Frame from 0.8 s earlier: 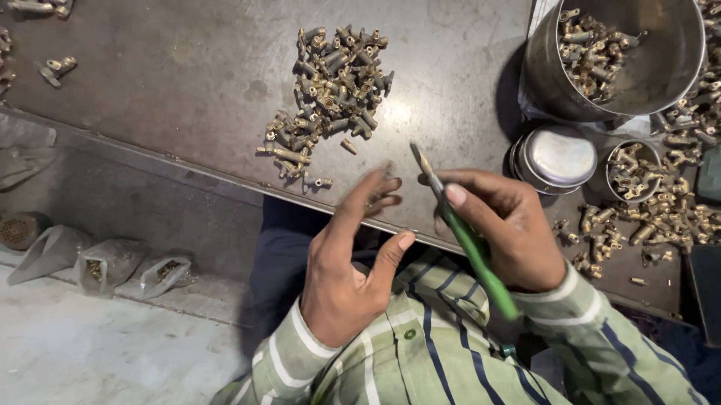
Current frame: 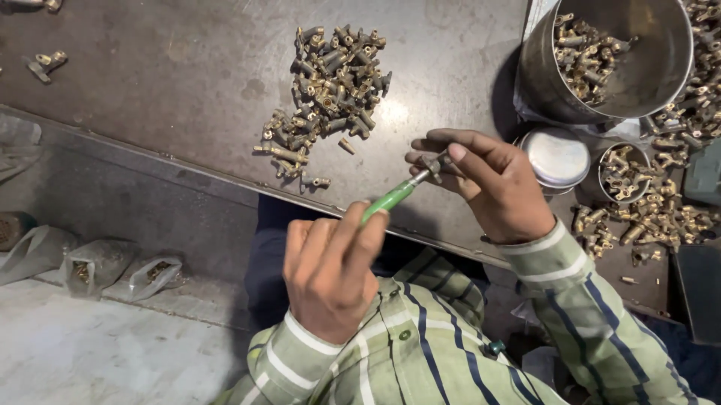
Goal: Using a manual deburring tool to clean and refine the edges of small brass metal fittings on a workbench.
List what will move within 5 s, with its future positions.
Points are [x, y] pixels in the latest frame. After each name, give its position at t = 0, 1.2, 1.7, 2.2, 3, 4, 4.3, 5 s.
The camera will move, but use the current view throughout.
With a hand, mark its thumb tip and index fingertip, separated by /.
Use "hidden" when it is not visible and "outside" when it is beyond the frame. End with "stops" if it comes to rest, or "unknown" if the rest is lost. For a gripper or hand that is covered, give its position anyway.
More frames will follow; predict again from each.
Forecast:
green-handled deburring tool: [389, 200] [396, 210] [395, 211] [376, 215] [309, 212] [358, 243] [276, 250] [334, 223]
T-shaped brass fitting: [435, 165] [446, 158] [455, 151] [443, 169] hidden hidden hidden hidden
T-shaped brass fitting: [314, 182] [314, 182] [314, 182] [314, 182] [314, 182] [314, 182] [331, 183] [373, 184]
small tapered brass plug: [347, 146] [347, 146] [347, 146] [347, 146] [347, 146] [392, 208] [297, 192] [329, 186]
left hand: [353, 231]/[376, 207] [374, 230]/[366, 200] [383, 220]/[368, 187] [363, 222]/[347, 181] [301, 223]/[273, 196] [345, 256]/[332, 227] [269, 265]/[244, 244] [329, 242]/[320, 206]
right hand: [459, 148]/[436, 137] [461, 156]/[446, 143] [482, 138]/[464, 122] [452, 171]/[443, 159] [369, 148]/[369, 139] [405, 206]/[395, 197] [326, 181]/[328, 163] [384, 185]/[376, 169]

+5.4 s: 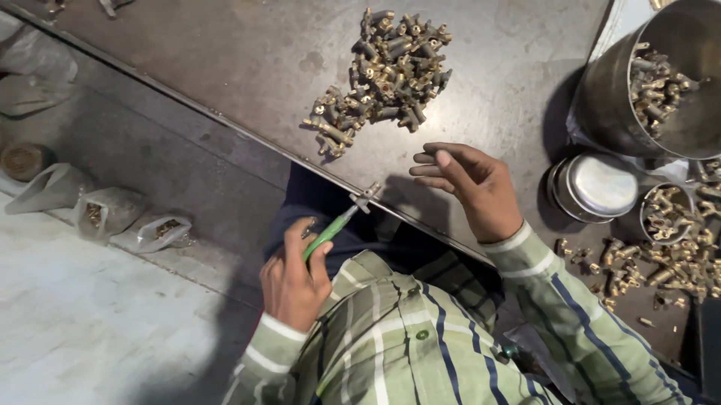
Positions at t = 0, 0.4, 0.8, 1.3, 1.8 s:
green-handled deburring tool: [329, 233] [387, 216] [477, 237] [520, 276] [532, 280]
small tapered brass plug: [402, 168] [421, 167] [479, 148] [470, 191] [485, 189]
left hand: [324, 243]/[310, 221] [374, 225]/[358, 192] [422, 235]/[409, 176] [427, 228]/[457, 173] [414, 223]/[467, 173]
right hand: [441, 161]/[425, 150] [482, 145]/[460, 133] [478, 203]/[458, 185] [488, 233]/[469, 201] [502, 231]/[478, 203]

